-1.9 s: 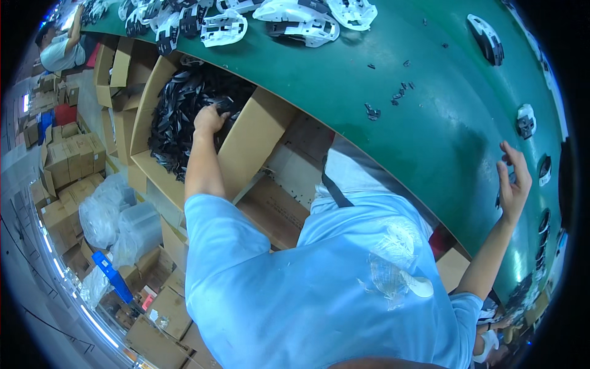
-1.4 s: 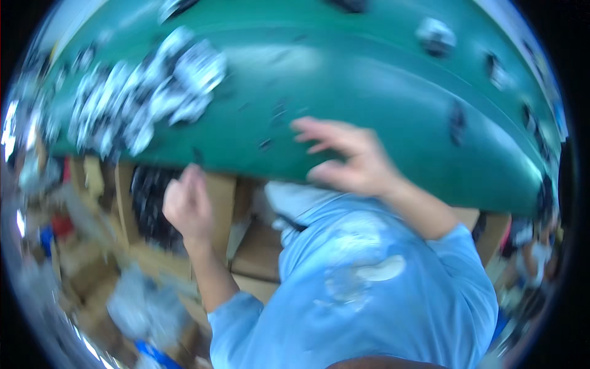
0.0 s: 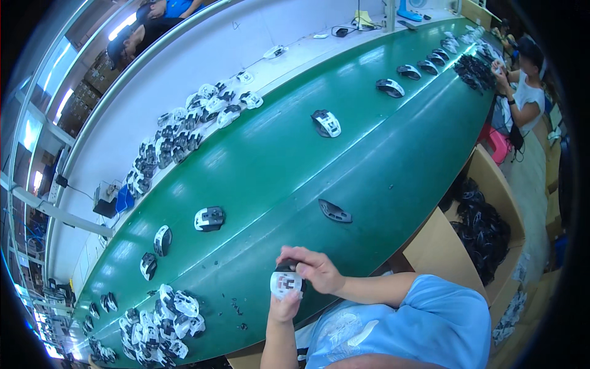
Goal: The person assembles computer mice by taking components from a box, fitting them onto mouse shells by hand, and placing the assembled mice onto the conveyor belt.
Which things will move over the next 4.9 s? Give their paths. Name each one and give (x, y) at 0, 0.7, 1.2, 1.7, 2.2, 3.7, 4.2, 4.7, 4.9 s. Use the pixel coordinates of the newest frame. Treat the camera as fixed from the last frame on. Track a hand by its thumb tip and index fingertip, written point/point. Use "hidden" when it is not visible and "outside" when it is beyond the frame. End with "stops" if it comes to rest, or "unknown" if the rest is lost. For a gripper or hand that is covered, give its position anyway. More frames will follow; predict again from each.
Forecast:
white and black mouse shell: (286, 281) (271, 273) (276, 270) (276, 267) (277, 277) (236, 191) stops
white and black mouse shell: (325, 123) hidden hidden hidden hidden (313, 105) (271, 266) stops
narrow black side panel: hidden hidden hidden hidden hidden hidden (242, 361) (233, 359) (259, 328)
left hand: (287, 289)/(283, 255) (234, 278)/(259, 260) (242, 273)/(264, 256) (252, 269)/(265, 258) (277, 291)/(257, 265) outside (245, 356)/(242, 362) (233, 357)/(233, 356) (274, 322)/(260, 319)
right hand: (298, 269)/(282, 249) (286, 283)/(278, 266) (290, 274)/(284, 260) (292, 274)/(283, 261) (298, 282)/(277, 255) (315, 112)/(315, 93) (306, 243)/(283, 242) (290, 295)/(275, 293) (266, 325)/(252, 322)

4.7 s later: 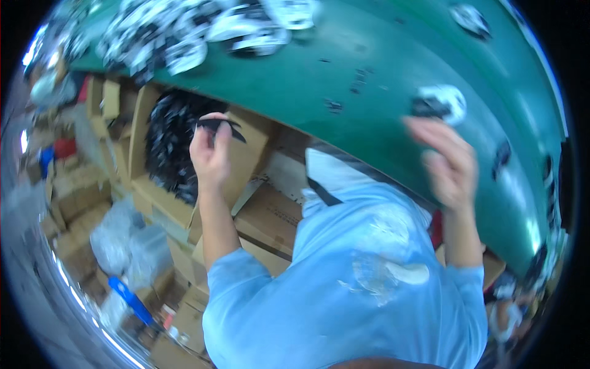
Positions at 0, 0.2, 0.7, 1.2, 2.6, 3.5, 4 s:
white and black mouse shell: (439, 104) (439, 104) (433, 102) (413, 88) (436, 115) (452, 111) (444, 140)
narrow black side panel: (222, 127) (347, 140) (482, 138) (480, 140) (445, 115) (446, 119) hidden
left hand: (227, 125)/(226, 124) (356, 147)/(353, 127) (436, 120)/(434, 81) (410, 79)/(410, 65) (423, 83)/(433, 75) (440, 97)/(437, 77) (438, 168)/(457, 118)
right hand: (427, 156)/(415, 129) (374, 154)/(355, 125) (487, 149)/(488, 123) (474, 138)/(483, 136) (445, 136)/(458, 120) (441, 143)/(453, 129) (444, 169)/(465, 125)

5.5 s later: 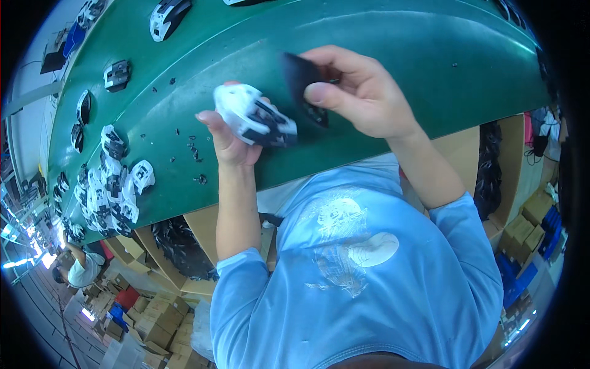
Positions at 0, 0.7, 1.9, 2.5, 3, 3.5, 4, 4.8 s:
white and black mouse shell: (255, 115) (272, 121) (290, 109) (309, 106) (314, 108) (322, 75) (323, 85) (323, 85)
wide black slotted side panel: (304, 85) (284, 108) (283, 86) hidden hidden hidden hidden hidden
left hand: (181, 126)/(234, 86) (235, 108)/(263, 97) (241, 97)/(271, 86) (308, 125)/(278, 77) (308, 122)/(297, 88) (166, 223)/(171, 226) (210, 228)/(208, 232) (208, 237)/(212, 239)
right hand: (310, 93)/(295, 57) (292, 98)/(284, 91) (299, 135)/(292, 86) (317, 119)/(299, 82) (327, 123)/(318, 83) (349, 76)/(338, 33) (366, 43)/(354, 21) (392, 29)/(379, 15)

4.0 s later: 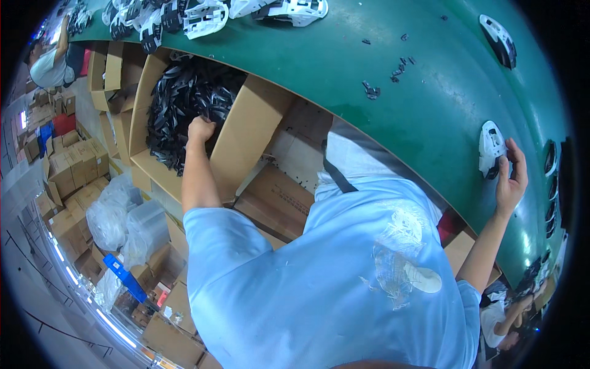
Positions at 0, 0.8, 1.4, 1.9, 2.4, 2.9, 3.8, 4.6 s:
white and black mouse shell: (491, 149) (491, 149) (491, 149) (491, 149) (488, 163) (474, 158) (496, 169) (482, 157)
narrow black side panel: hidden hidden hidden (354, 119) (520, 211) (494, 167) (484, 154) hidden
left hand: (216, 120)/(208, 122) (204, 126)/(203, 131) (181, 117)/(184, 126) (284, 67)/(324, 114) (464, 163)/(500, 142) (455, 154)/(470, 138) (479, 160)/(474, 144) (437, 148)/(467, 119)
right hand: (504, 155)/(510, 138) (516, 165)/(519, 152) (516, 161)/(517, 148) (411, 180)/(422, 159) (512, 220)/(524, 201) (484, 180)/(497, 162) (483, 171)/(498, 160) (465, 165)/(481, 131)

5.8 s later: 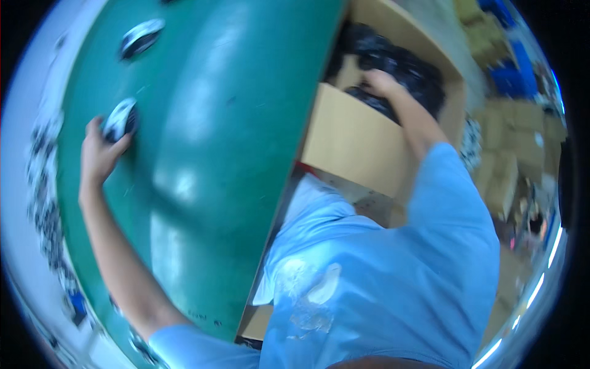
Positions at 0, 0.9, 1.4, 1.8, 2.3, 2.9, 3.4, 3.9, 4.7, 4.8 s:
white and black mouse shell: (120, 121) (105, 246) stops
white and black mouse shell: (141, 38) (170, 278) (178, 280) (185, 281) (177, 281) (194, 258) (194, 258) (194, 258) (201, 287) (203, 295)
wide black slotted side panel: hidden (181, 260) (179, 256) (183, 251) (172, 239) (182, 144) (175, 171) stops
narrow black side panel: hidden hidden hidden hidden hidden hidden hidden (212, 319) (173, 263) (180, 274)
left hand: (122, 134)/(104, 120) (179, 284)/(163, 260) (169, 299)/(163, 261) (168, 295)/(166, 258) (165, 294)/(160, 267) (201, 340)/(201, 343) (268, 337)/(272, 336) (214, 313)/(204, 307) (214, 294)/(183, 274) (213, 303)/(171, 273)
right hand: (365, 87)/(364, 80) (178, 261)/(171, 259) (178, 266)/(177, 263) (178, 259)/(178, 259) (170, 248)/(174, 249) (187, 113)/(187, 102) (152, 88)/(141, 80) (214, 324)/(196, 321) (174, 254)/(155, 257) (181, 270)/(164, 272)

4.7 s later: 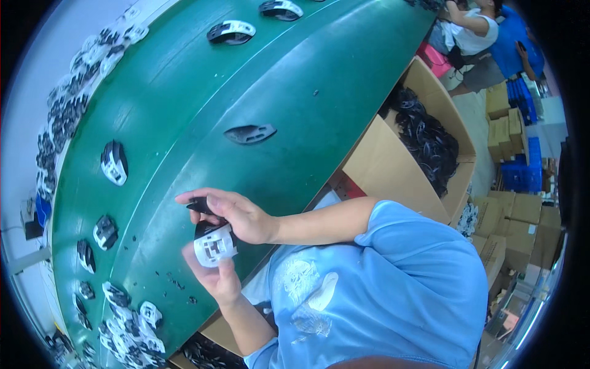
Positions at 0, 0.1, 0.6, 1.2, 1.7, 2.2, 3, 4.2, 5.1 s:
white and black mouse shell: (214, 243) (211, 252) (201, 246) (199, 231) (196, 237) (172, 185) (142, 109) hidden hidden
white and black mouse shell: hidden hidden hidden hidden hidden hidden (125, 306) (196, 220) (210, 206)
wide black slotted side panel: (250, 134) (250, 134) (250, 134) (250, 134) (250, 134) (250, 134) (253, 112) (215, 205) (209, 192)
narrow black side panel: (201, 205) (200, 220) (207, 229) (203, 222) (220, 232) hidden hidden hidden hidden
left hand: (225, 255)/(195, 226) (221, 262)/(181, 222) (172, 269)/(179, 221) (174, 242)/(179, 216) (188, 240)/(173, 220) (171, 271)/(116, 244) (137, 309)/(113, 299) (216, 227)/(172, 205) (232, 204)/(194, 197)
right hand: (211, 194)/(182, 192) (208, 213)/(181, 213) (223, 237)/(204, 219) (225, 227)/(210, 212) (227, 236)/(200, 193) (199, 193)/(170, 153) (267, 111)/(258, 90) (221, 187)/(213, 187) (223, 187)/(206, 180)

